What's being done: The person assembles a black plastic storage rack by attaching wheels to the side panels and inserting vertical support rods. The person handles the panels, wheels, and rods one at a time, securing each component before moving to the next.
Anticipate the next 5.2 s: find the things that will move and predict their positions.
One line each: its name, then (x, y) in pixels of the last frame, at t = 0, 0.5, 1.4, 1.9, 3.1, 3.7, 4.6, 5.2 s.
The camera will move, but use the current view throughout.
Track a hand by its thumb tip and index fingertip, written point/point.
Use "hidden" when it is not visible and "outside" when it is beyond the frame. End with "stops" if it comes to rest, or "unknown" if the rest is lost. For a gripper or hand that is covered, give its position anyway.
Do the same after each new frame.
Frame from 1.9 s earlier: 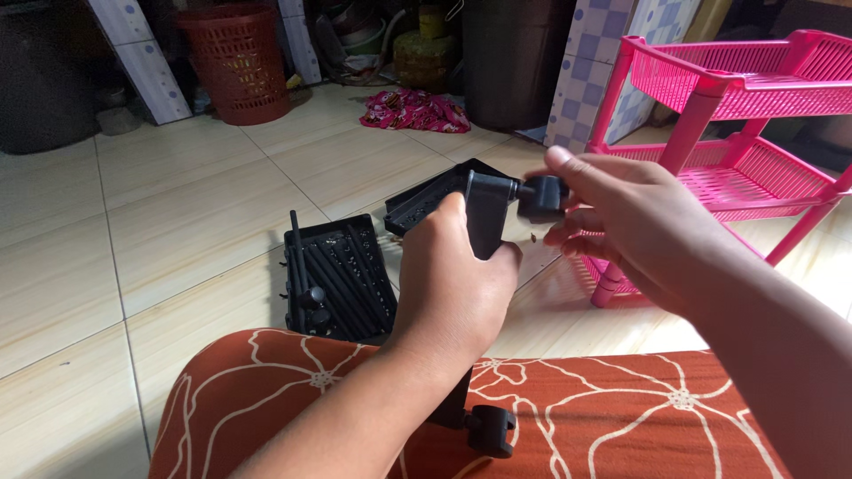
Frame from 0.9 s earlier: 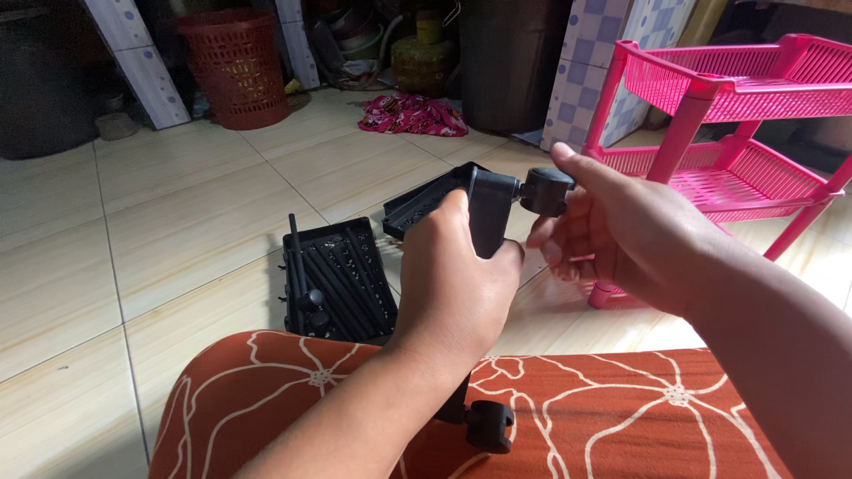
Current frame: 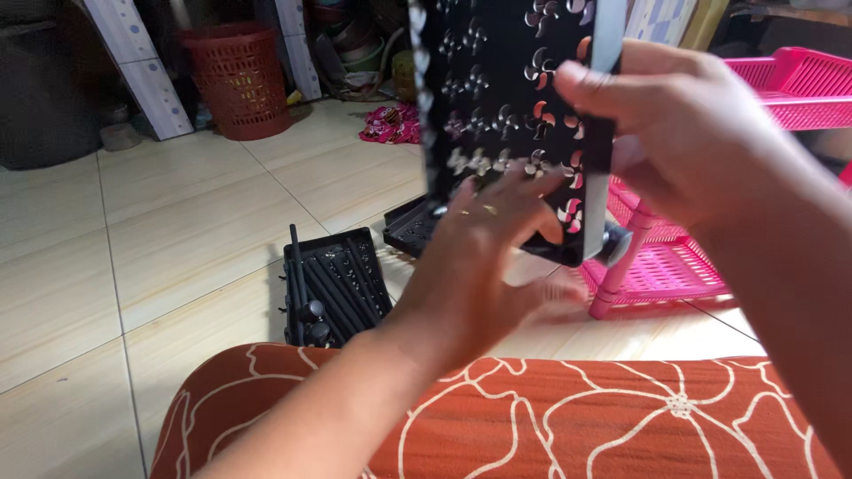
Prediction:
black perforated rack tray: (513, 113) (489, 148) (462, 256) (478, 236) (479, 233) (482, 230) (498, 251) (493, 241)
black caster wheel: (313, 310) (313, 310) (313, 310) hidden hidden (448, 234) (479, 236) (483, 226)
left hand: (583, 280)/(552, 220) (381, 22)/(419, 71) (443, 249)/(456, 262) (347, 297)/(344, 298) (343, 292)/(336, 296) (456, 177)/(463, 234) (455, 161)/(475, 238) (446, 159)/(491, 239)
right hand: (572, 66)/(572, 75) (528, 265)/(537, 205) (462, 325)/(486, 249) (469, 305)/(482, 246) (472, 289)/(490, 272) (478, 295)/(491, 252) (487, 271)/(488, 206) (471, 268)/(466, 204)

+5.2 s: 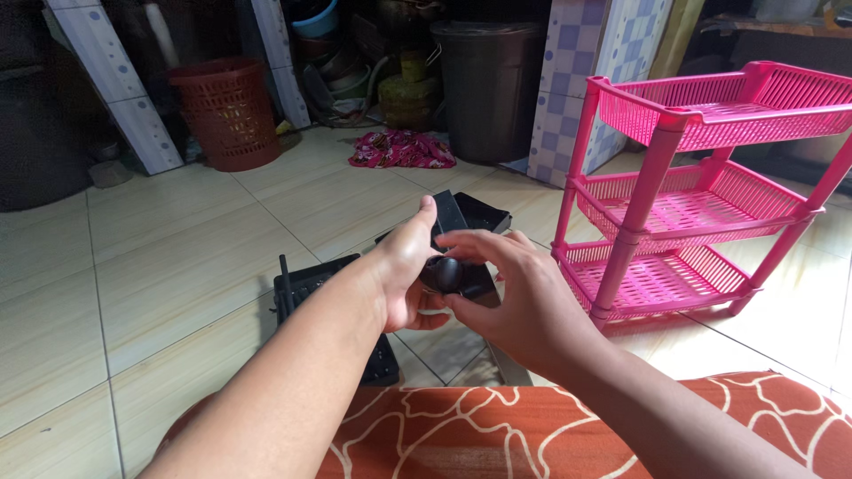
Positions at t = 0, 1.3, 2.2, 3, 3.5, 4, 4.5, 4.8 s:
black perforated rack tray: (473, 273) (468, 289) (455, 289) (472, 284) stops
black caster wheel: (445, 273) (508, 280) (481, 288) (505, 286) (514, 298) (506, 297) (504, 279) (509, 294)
left hand: (422, 197)/(471, 271) (463, 268)/(470, 280) (450, 269)/(457, 284) (472, 272)/(476, 283) stops
right hand: (449, 304)/(440, 242) (522, 307)/(521, 251) (496, 310)/(489, 255) (509, 252)/(490, 264) (511, 246)/(511, 278) (517, 319)/(506, 276) (511, 233)/(509, 282) (507, 236)/(509, 262)

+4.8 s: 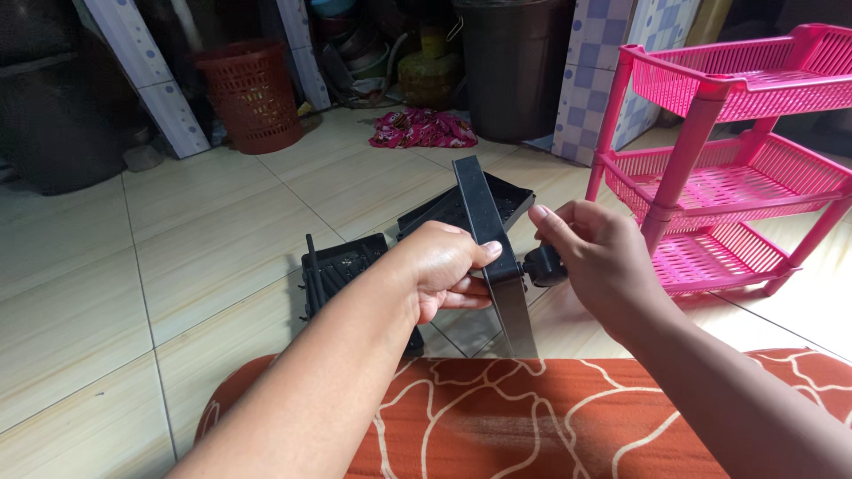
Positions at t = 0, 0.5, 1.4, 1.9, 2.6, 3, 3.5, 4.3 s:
right hand: (536, 209)/(536, 237) (556, 308)/(543, 249) (547, 240)/(541, 253) (559, 295)/(556, 267) (541, 211)/(535, 249) (535, 294)/(526, 246) (537, 279)/(537, 253) (524, 230)/(534, 260)

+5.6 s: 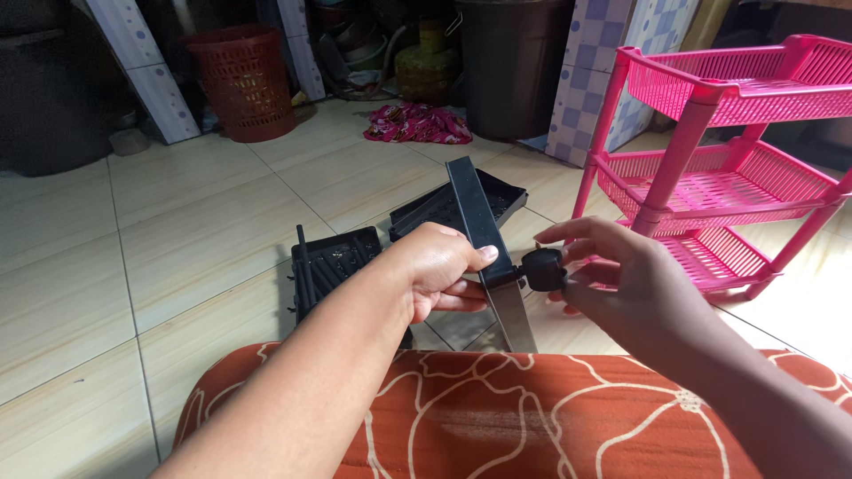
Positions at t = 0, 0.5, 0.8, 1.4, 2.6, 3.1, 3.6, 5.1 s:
black perforated rack tray: (494, 263) (497, 263) (497, 262) (500, 263) (500, 262) (501, 261) (495, 256) (493, 225)
black caster wheel: (543, 269) (547, 274) (551, 277) (547, 272) (552, 280) (549, 261) (543, 249) (533, 225)
left hand: (494, 252)/(494, 263) (500, 257)/(499, 266) (498, 254)/(498, 265) (503, 256)/(502, 267) (501, 257)/(498, 265) (502, 256)/(499, 262) (494, 239)/(494, 251) (303, 311)/(307, 304)
right hand: (559, 287)/(541, 244) (540, 240)/(547, 286) (556, 270)/(543, 256) (543, 235)/(540, 270) (543, 234)/(537, 262) (556, 279)/(562, 278) (529, 257)/(543, 216) (477, 247)/(506, 204)

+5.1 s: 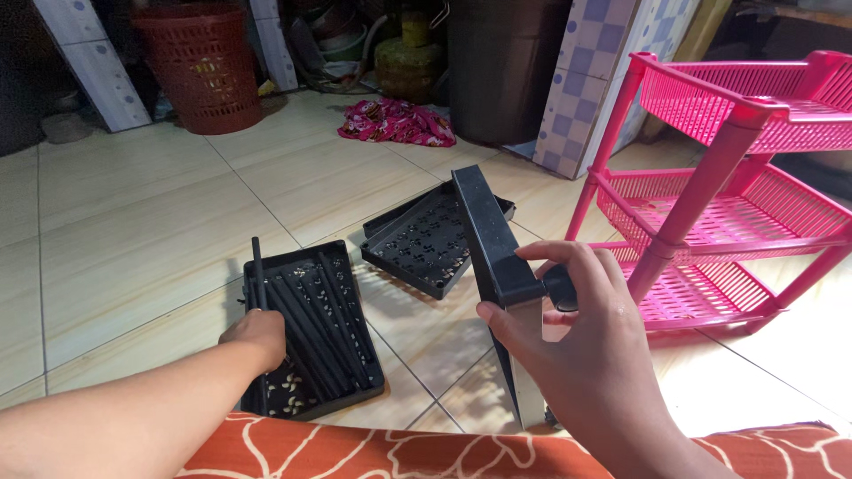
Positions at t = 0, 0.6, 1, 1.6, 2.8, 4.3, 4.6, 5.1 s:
black perforated rack tray: (506, 282) (505, 284) (504, 286) (500, 286) (551, 296) (533, 347) (547, 372) (535, 372)
black caster wheel: hidden hidden hidden hidden (622, 455) hidden (632, 419) (604, 406)
black caster wheel: (560, 286) (559, 293) (560, 293) (558, 305) (614, 300) (580, 450) outside outside
black caster wheel: hidden (281, 389) (284, 396) (380, 242) (439, 419) (533, 226) (591, 261) (599, 251)
left hand: (264, 347)/(270, 336) (284, 369)/(272, 346) (310, 391)/(283, 381) (357, 236)/(368, 251) (434, 449)/(453, 406) (504, 219)/(530, 235) (546, 255)/(521, 252) (518, 274)/(504, 232)
right hand: (486, 311)/(524, 253) (482, 318)/(520, 261) (484, 318)/(519, 263) (474, 332)/(520, 263) (528, 317)/(564, 259) (550, 315)/(590, 213) (556, 300)/(565, 220) (599, 266)/(604, 223)

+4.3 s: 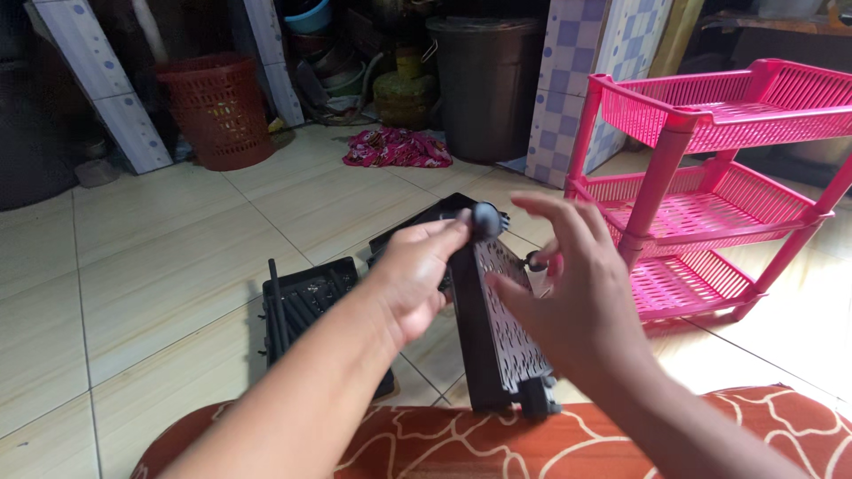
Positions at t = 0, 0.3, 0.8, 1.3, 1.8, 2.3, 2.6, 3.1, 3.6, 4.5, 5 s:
black perforated rack tray: (495, 319) (505, 336) (498, 339) (499, 338) (499, 339) (498, 340) (499, 342) (503, 345) (500, 343) (501, 347) (496, 342)
black caster wheel: hidden (570, 366) (553, 362) stops
black caster wheel: (535, 398) (542, 424) (542, 435) (544, 436) (545, 438) (543, 441) (543, 443) (543, 445) (542, 442) stops
black caster wheel: (486, 221) (526, 242) (533, 235) (530, 234) (521, 239) (519, 240) (520, 232) (534, 237) (530, 244) (530, 251) (514, 244)
left hand: (464, 217)/(488, 230) (495, 242)/(481, 244) (477, 260)/(469, 229) (480, 260)/(470, 228) (483, 262)/(469, 226) (481, 264)/(471, 231) (484, 264)/(475, 230) (492, 267)/(485, 230) (491, 267)/(482, 229) (489, 269)/(479, 232) (479, 266)/(471, 233)
right hand: (499, 287)/(520, 205) (504, 276)/(507, 213) (535, 247)/(543, 216) (526, 257)/(539, 223) (517, 265)/(530, 227) (516, 267)/(528, 229) (518, 229)/(527, 228) (530, 200)/(554, 244) (537, 218)/(521, 229) (539, 194)/(531, 233) (529, 271)/(517, 222)

